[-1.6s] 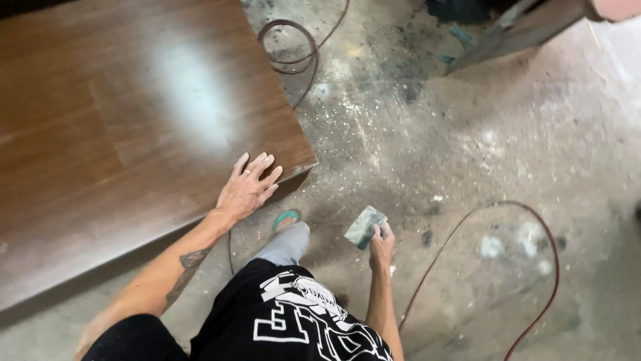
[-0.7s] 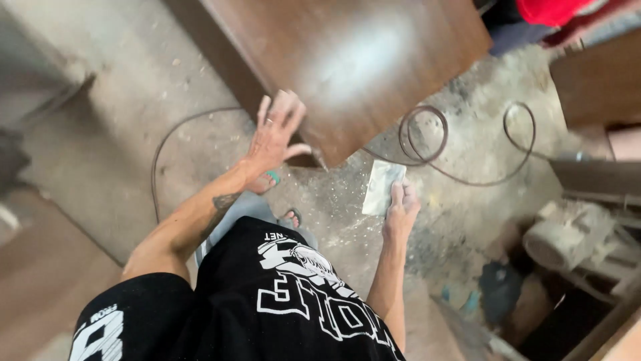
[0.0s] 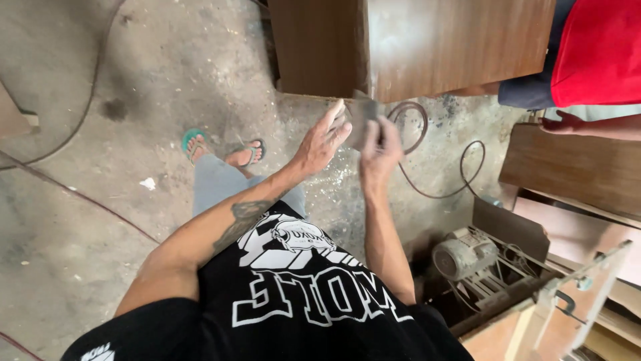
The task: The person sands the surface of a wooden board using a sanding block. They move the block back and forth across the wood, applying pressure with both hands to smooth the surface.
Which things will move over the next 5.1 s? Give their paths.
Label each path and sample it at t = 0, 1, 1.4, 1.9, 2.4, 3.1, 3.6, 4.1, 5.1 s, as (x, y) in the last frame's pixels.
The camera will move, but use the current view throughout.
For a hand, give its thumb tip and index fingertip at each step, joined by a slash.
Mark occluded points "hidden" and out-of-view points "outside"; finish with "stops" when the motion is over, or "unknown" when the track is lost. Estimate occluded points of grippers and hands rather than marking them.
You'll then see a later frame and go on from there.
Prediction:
grey sanding block: (363, 120) (351, 84) (353, 92) (352, 95) (351, 82) (353, 95) (344, 106) (353, 86) (358, 47)
left hand: (350, 127)/(342, 100) (355, 81)/(344, 82) (362, 90)/(348, 89) (363, 95)/(346, 91) (363, 81)/(344, 78) (366, 94)/(348, 91) (352, 106)/(344, 106) (365, 84)/(351, 89) (368, 48)/(357, 49)
right hand: (373, 122)/(377, 115) (399, 36)/(419, 15) (403, 35)/(419, 14) stops

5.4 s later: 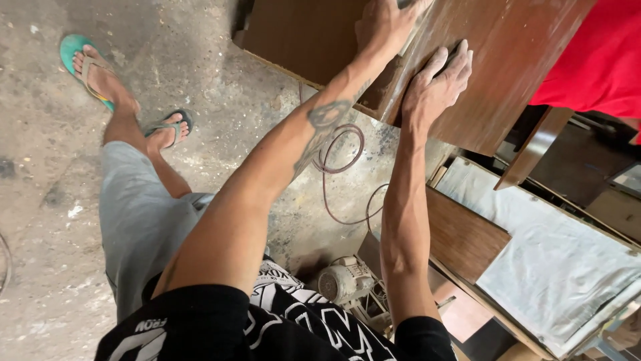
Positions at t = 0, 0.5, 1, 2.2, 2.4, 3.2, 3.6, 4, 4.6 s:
grey sanding block: (409, 14) (380, 30) (422, 25) (386, 74) (435, 31) (395, 17) outside outside outside
left hand: outside/(402, 8) (384, 35)/(367, 28) (425, 49)/(424, 4) (381, 93)/(403, 53) (428, 51)/(439, 2) (419, 2)/outside outside outside outside
right hand: (447, 54)/(468, 42) (447, 53)/(468, 41) (447, 54)/(467, 42) (451, 48)/(472, 37) (441, 54)/(468, 39) (450, 48)/(470, 35) (453, 47)/(473, 34) outside outside

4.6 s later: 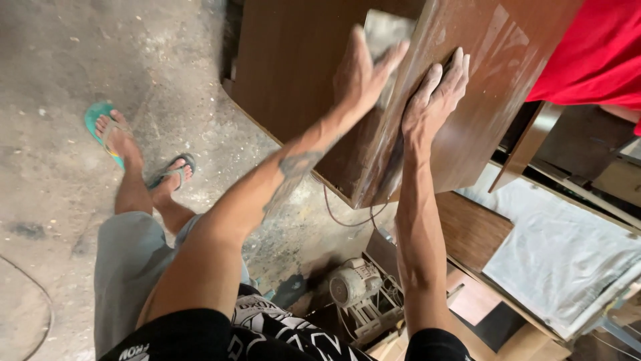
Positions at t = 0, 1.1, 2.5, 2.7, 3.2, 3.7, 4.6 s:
grey sanding block: (385, 52) (384, 57) hidden outside outside outside (408, 1)

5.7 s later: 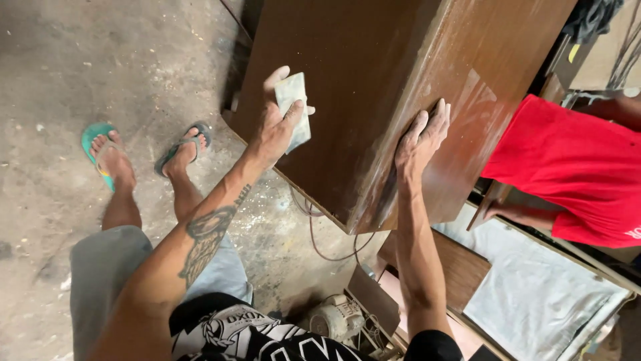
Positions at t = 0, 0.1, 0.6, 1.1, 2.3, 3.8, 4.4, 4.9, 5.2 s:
grey sanding block: (293, 112) (298, 116) (388, 72) (392, 78) (402, 45) (406, 34) (401, 46) (412, 24) (408, 32)
left hand: (297, 103)/(283, 72) (300, 102)/(292, 69) (398, 51)/(377, 57) (415, 57)/(394, 64) (428, 29)/(404, 42) (427, 19)/(415, 31) (425, 28)/(413, 39) (434, 5)/(425, 14) (434, 9)/(420, 21)
right hand: (425, 110)/(444, 97) (429, 96)/(448, 81) outside outside outside outside outside stops

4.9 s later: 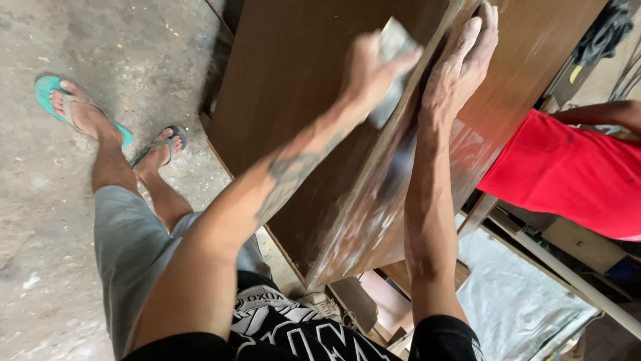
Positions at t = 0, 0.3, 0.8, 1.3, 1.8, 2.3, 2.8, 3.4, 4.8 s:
grey sanding block: (392, 71) (386, 80) (413, 32) outside (378, 68) (411, 10) (426, 15) outside (411, 42)
left hand: (418, 54)/(407, 62) (418, 58)/(401, 71) (444, 11)/(430, 0) outside (407, 51)/(383, 40) outside/(391, 11) (450, 9)/(424, 14) outside (443, 19)/(420, 32)
right hand: (479, 25)/(488, 1) (477, 24)/(489, 2) (476, 27)/(488, 4) (475, 25)/(488, 3) (473, 21)/(485, 2) (468, 20)/outside (466, 19)/outside (465, 22)/outside (462, 23)/(493, 0)

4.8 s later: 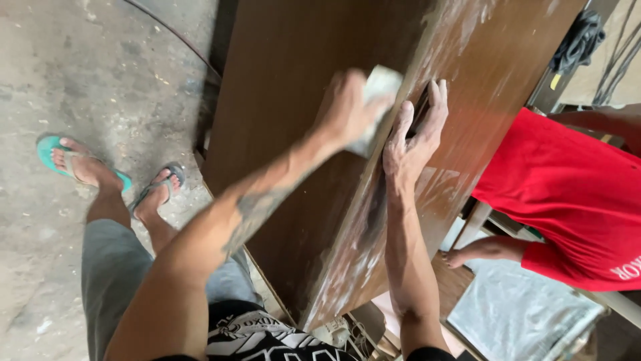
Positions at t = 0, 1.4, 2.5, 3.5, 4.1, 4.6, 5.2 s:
grey sanding block: (372, 110) (381, 69) (393, 44) (363, 63) (391, 43) (393, 29) (386, 55)
left hand: (398, 91)/(379, 101) (420, 43)/(407, 52) (432, 21)/outside (401, 51)/(388, 61) (433, 20)/(408, 14) (439, 4)/outside (425, 31)/(393, 47)

